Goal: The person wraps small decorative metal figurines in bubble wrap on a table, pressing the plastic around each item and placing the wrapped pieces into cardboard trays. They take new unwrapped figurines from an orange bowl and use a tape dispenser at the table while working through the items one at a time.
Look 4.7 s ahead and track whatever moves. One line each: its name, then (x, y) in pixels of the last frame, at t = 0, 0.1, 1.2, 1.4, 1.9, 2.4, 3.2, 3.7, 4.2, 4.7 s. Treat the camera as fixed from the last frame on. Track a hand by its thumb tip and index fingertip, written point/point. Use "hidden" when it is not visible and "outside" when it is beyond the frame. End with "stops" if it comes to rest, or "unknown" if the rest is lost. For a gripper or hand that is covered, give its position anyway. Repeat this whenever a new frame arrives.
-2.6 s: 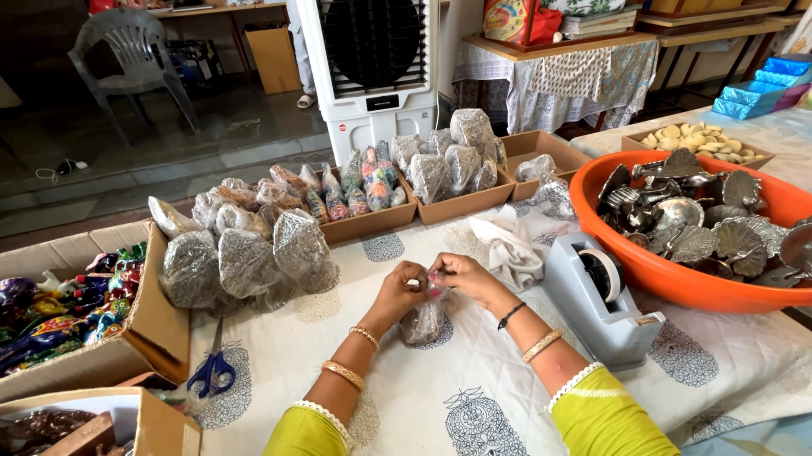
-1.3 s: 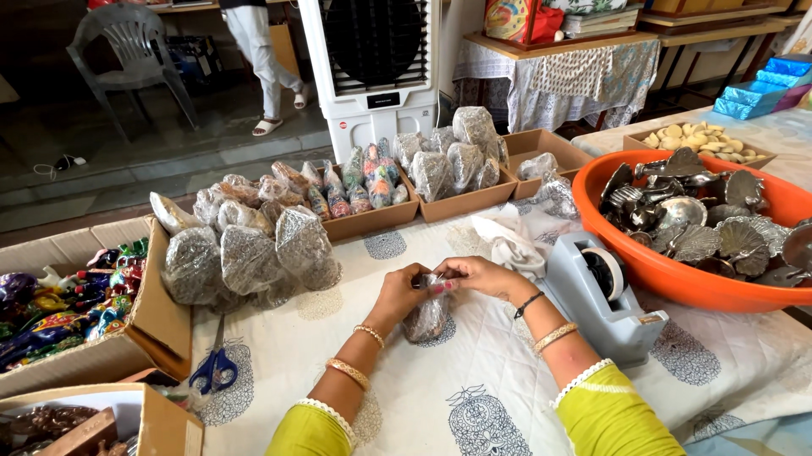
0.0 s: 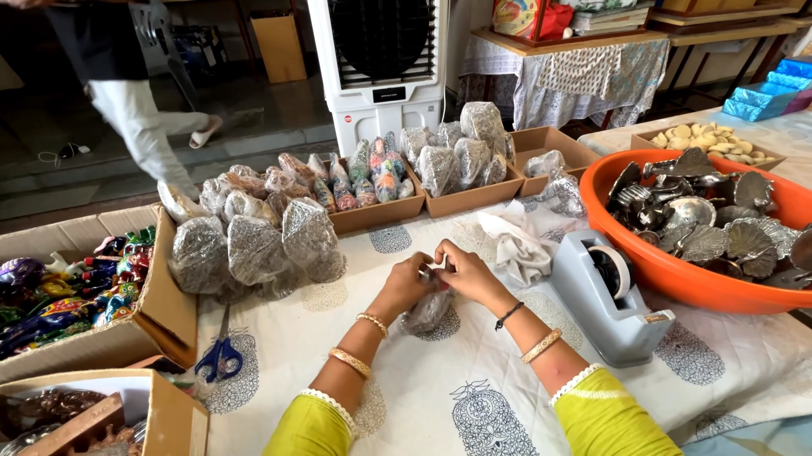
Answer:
small brown figurine in clear plastic wrap: (428, 307) (428, 305) (433, 295) (429, 292) stops
left hand: (443, 285)/(432, 269) (442, 285)/(426, 262) (431, 283)/(433, 275) (424, 274)/(425, 268) (426, 278)/(422, 271) (420, 278)/(424, 277) (411, 287)/(411, 281) (415, 283)/(409, 274) (426, 287)/(424, 273) (428, 282)/(424, 270)

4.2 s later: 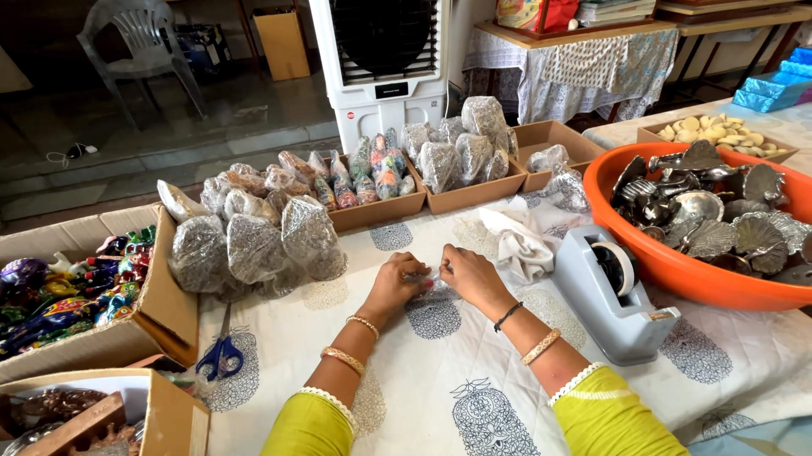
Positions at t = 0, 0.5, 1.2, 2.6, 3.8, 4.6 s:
left hand: (432, 286)/(429, 272) (433, 281)/(429, 269) (424, 277)/(426, 270) (409, 289)/(410, 281) (424, 296)/(417, 287) (426, 272)/(426, 267)

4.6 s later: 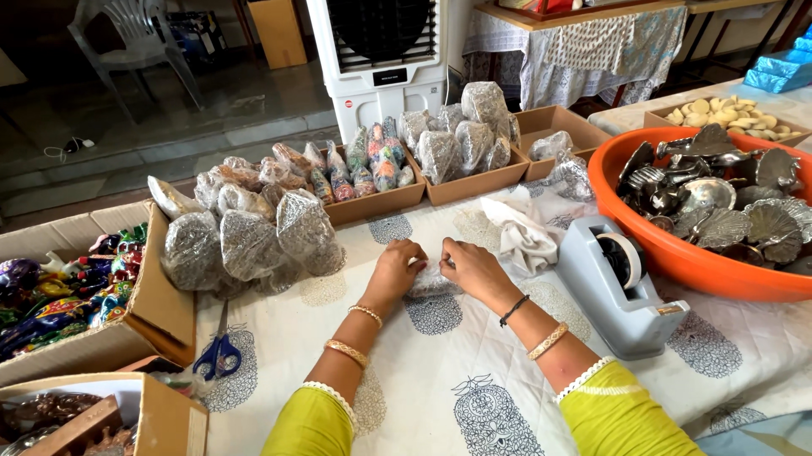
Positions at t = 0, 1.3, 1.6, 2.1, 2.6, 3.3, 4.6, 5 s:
small brown figurine in clear plastic wrap: (430, 279) (440, 282) (442, 281) (444, 279) (441, 278) (446, 284) stops
left hand: (425, 264)/(425, 259) (433, 275)/(429, 268) (438, 278)/(437, 266) (437, 277)/(438, 267) (438, 278)/(439, 269) (445, 280)/(443, 272) stops
right hand: (441, 264)/(449, 258) (443, 265)/(448, 259) (445, 260)/(446, 260) (447, 255)/(446, 259) (476, 223)/(478, 225) (673, 290)/(669, 289) (657, 330)/(654, 333) (526, 312)/(530, 311)

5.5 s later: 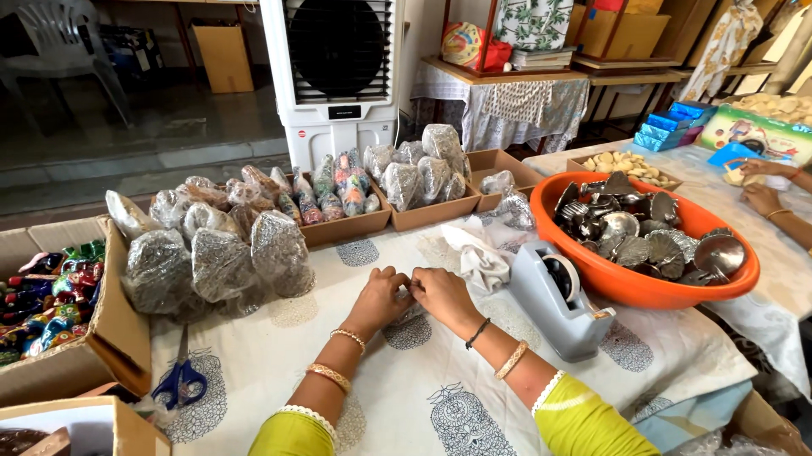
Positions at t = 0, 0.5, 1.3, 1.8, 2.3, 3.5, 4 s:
small brown figurine in clear plastic wrap: (409, 301) (407, 301) (408, 304) (405, 303) (414, 297) (406, 322) (406, 323)
right hand: (412, 287)/(417, 287) (407, 286)/(414, 282) (422, 294)/(422, 297) (420, 303)/(420, 292) (431, 273)/(430, 258) (417, 286)/(416, 281) (417, 298)/(418, 284)

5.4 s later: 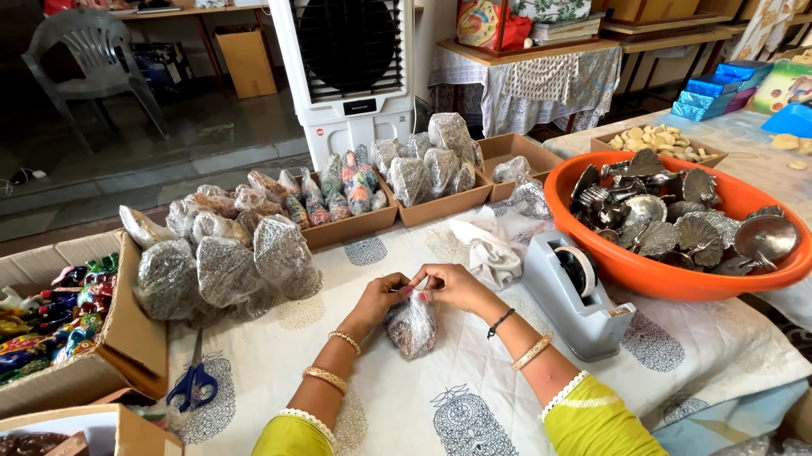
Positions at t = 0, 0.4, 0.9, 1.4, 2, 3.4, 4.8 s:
right hand: (421, 300)/(413, 286) (420, 300)/(416, 293) (420, 300)/(416, 294) (424, 298)/(424, 289) (439, 274)/(439, 267) (615, 298)/(619, 305) (546, 344)/(549, 344)

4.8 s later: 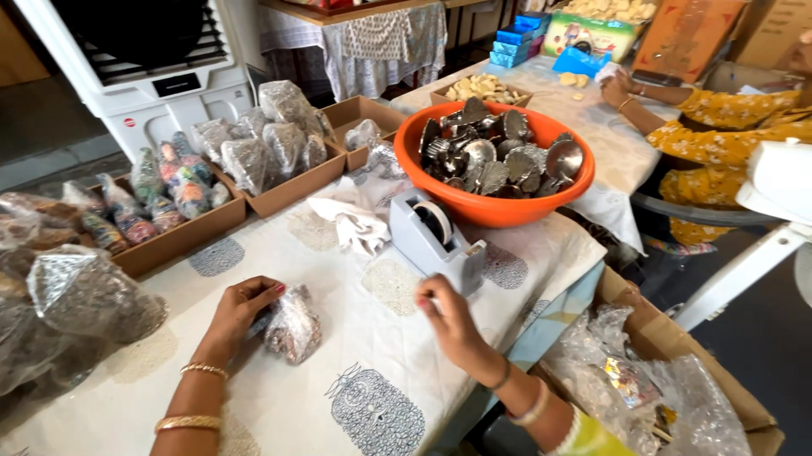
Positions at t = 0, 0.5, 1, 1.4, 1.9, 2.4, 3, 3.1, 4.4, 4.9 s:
small brown figurine in clear plastic wrap: (292, 326) (291, 325) (296, 328) (295, 327) (292, 329) (290, 330) (292, 329) (293, 324) (267, 262) (248, 257)
left hand: (281, 290)/(285, 292) (283, 291)/(285, 292) (284, 293)/(286, 293) (283, 288)/(272, 287) (284, 293)/(281, 281) (281, 293)/(280, 285) (281, 293)/(276, 289) (279, 292)/(275, 287) (276, 285)/(272, 272) (260, 277)/(253, 269)
right hand: (418, 299)/(421, 298) (282, 261)/(285, 252) (282, 282)/(283, 286) (283, 283)/(280, 284) (284, 287)/(280, 288) (298, 298)/(290, 290) (295, 295)/(294, 295) (294, 292)/(292, 293) (296, 255)/(293, 257) (284, 245)/(286, 254)

